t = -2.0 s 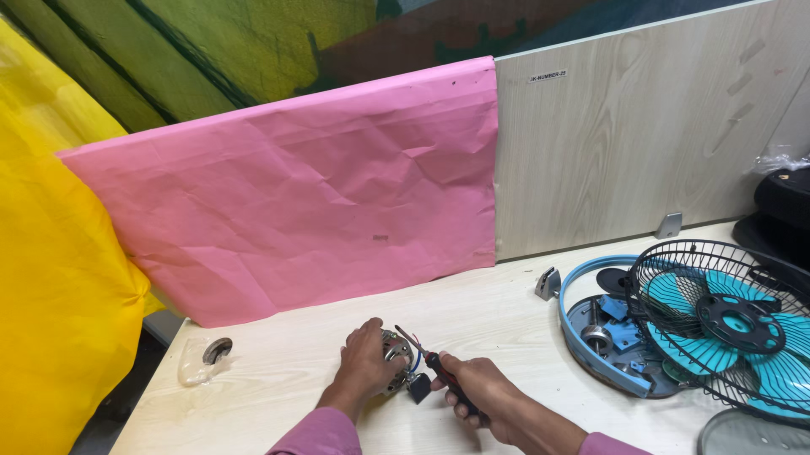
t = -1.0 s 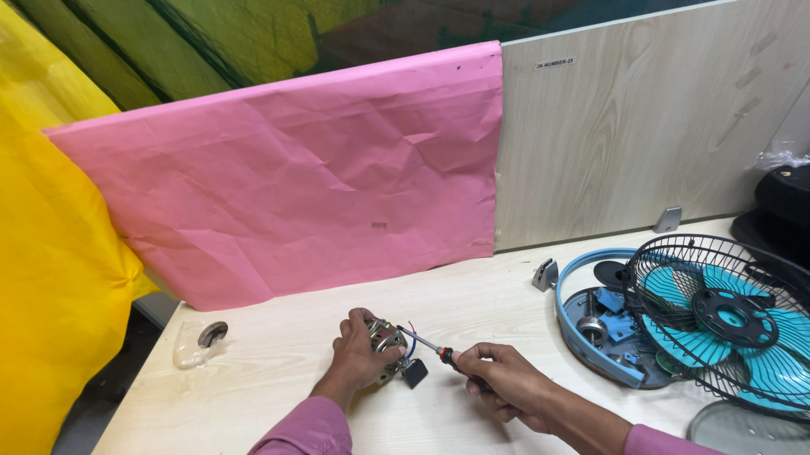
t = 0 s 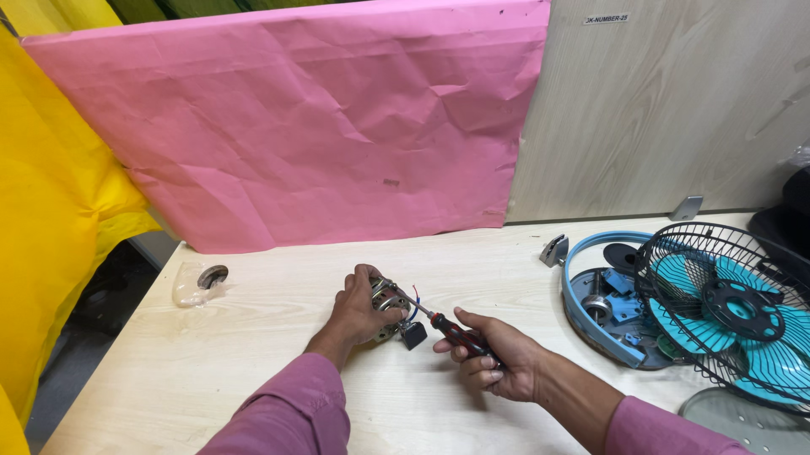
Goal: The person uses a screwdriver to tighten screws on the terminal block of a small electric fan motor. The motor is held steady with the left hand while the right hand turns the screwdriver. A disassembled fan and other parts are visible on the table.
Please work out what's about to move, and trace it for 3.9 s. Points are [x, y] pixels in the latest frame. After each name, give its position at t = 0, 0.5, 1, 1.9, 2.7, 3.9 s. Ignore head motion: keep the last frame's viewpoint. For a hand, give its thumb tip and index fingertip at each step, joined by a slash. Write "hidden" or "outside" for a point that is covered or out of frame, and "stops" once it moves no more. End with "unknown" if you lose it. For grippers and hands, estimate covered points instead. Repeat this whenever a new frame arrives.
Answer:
right hand: [458, 312]/[443, 348] [450, 323]/[465, 328] [453, 311]/[470, 343] [459, 317]/[462, 347] [477, 313]/[459, 349] [466, 315]/[450, 357]

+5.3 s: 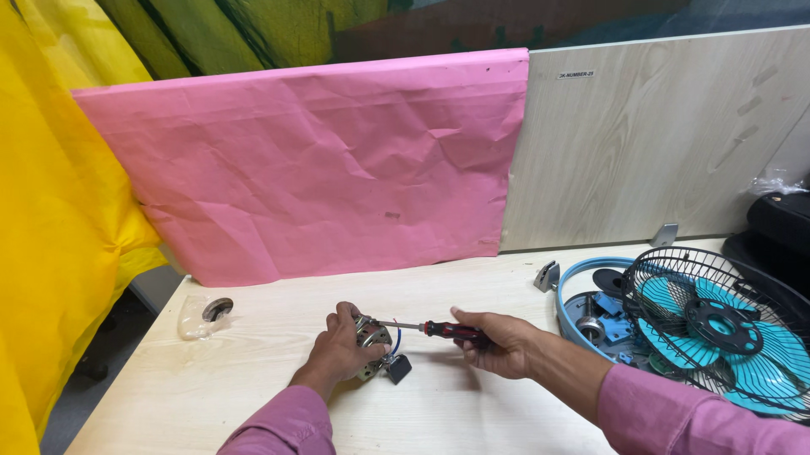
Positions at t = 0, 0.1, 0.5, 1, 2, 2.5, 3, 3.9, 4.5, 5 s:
red and black screwdriver: [434, 329] [432, 334] [431, 345] [440, 358] [439, 362] [442, 354] [442, 352] [442, 367] [444, 376] [441, 381]
small metal fan motor: [372, 343] [370, 343] [372, 341] [381, 348] [383, 352] [380, 352] [380, 354] [381, 357] stops
left hand: [390, 350]/[357, 313] [388, 349]/[357, 314] [388, 352]/[357, 313] [399, 362]/[371, 317] [402, 366]/[371, 323] [397, 367]/[369, 321] [398, 370]/[371, 323] [398, 375]/[373, 325] stops
right hand: [457, 309]/[461, 330] [473, 312]/[465, 351] [452, 339]/[450, 352] [465, 336]/[466, 378] [459, 338]/[442, 384] [462, 332]/[456, 379] [462, 337]/[458, 376] [466, 352]/[452, 396] [463, 379]/[463, 393] [471, 372]/[468, 404]

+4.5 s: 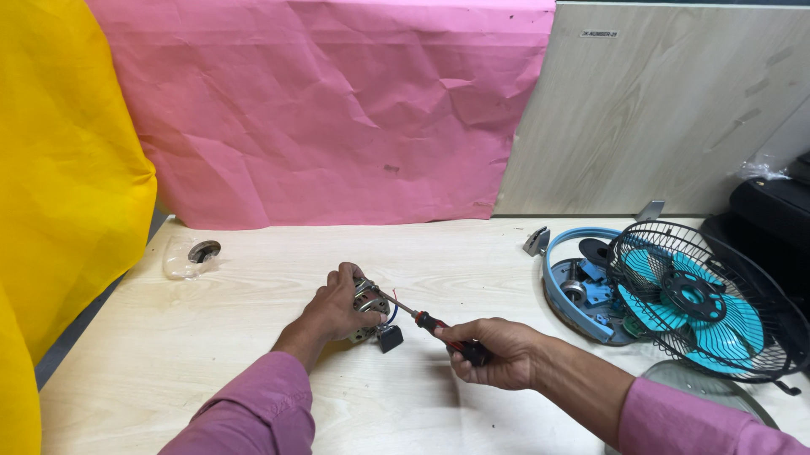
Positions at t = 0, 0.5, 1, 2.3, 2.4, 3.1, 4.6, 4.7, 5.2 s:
right hand: [447, 327]/[446, 340] [455, 321]/[451, 350] [455, 313]/[442, 355] [452, 325]/[434, 354] [451, 326]/[434, 353] [450, 331]/[433, 355] stops

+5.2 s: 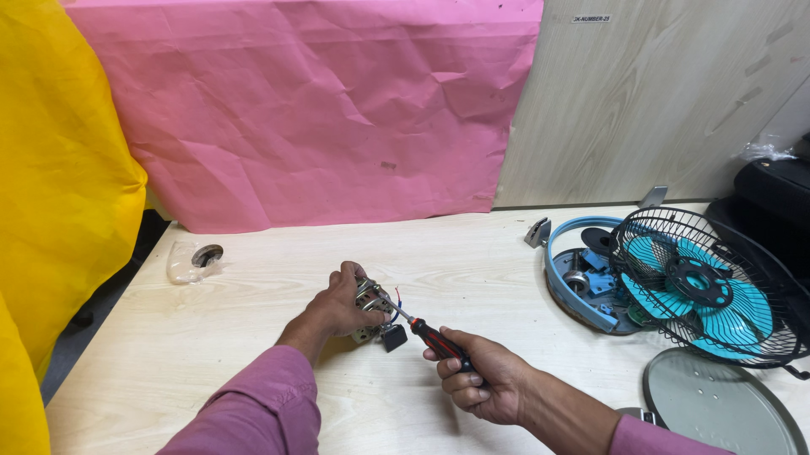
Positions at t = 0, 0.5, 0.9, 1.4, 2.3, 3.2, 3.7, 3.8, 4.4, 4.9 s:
right hand: [448, 333]/[432, 357] [449, 334]/[432, 359] [451, 334]/[434, 359] [448, 319]/[443, 343] [460, 314]/[453, 347] [468, 328]/[440, 365] [454, 328]/[424, 358] [450, 330]/[439, 349] [470, 323]/[439, 353] [457, 337]/[437, 365]

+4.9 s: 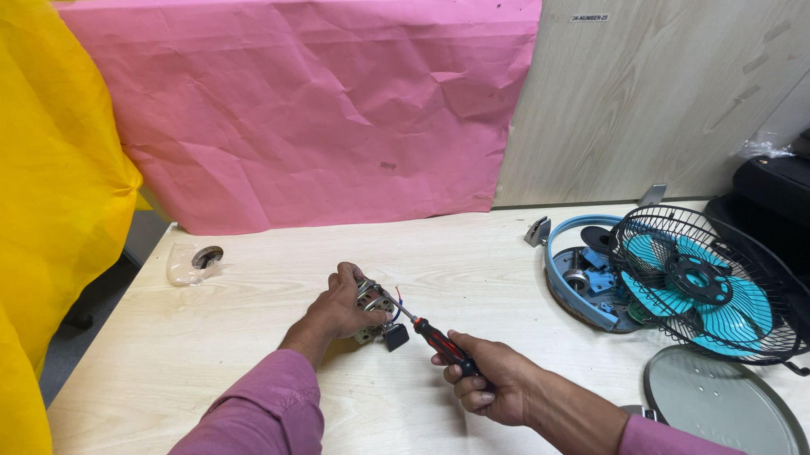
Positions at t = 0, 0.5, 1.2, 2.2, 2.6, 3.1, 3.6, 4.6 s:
right hand: [458, 337]/[438, 365] [456, 335]/[444, 370] [440, 331]/[444, 349] [450, 316]/[450, 346] [446, 312]/[440, 337] [456, 301]/[450, 336] [451, 304]/[433, 340] [452, 317]/[436, 348]

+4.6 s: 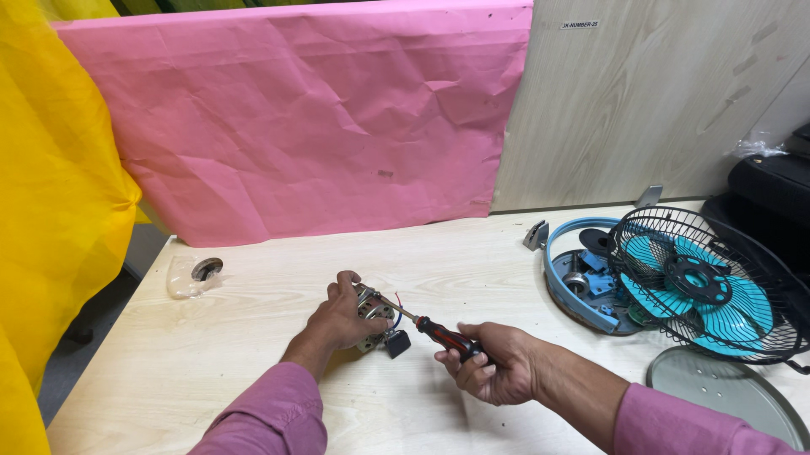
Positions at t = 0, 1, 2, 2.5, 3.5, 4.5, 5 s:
left hand: [394, 329]/[357, 279] [392, 327]/[357, 282] [388, 234]/[399, 237] [408, 236]/[427, 241] [422, 246]/[425, 254] [341, 225]/[345, 237] [327, 248]/[324, 250]
right hand: [451, 322]/[436, 353] [445, 327]/[436, 347] [447, 324]/[443, 349] [449, 327]/[441, 353] [436, 320]/[430, 348] [435, 320]/[425, 346] [441, 322]/[430, 343]

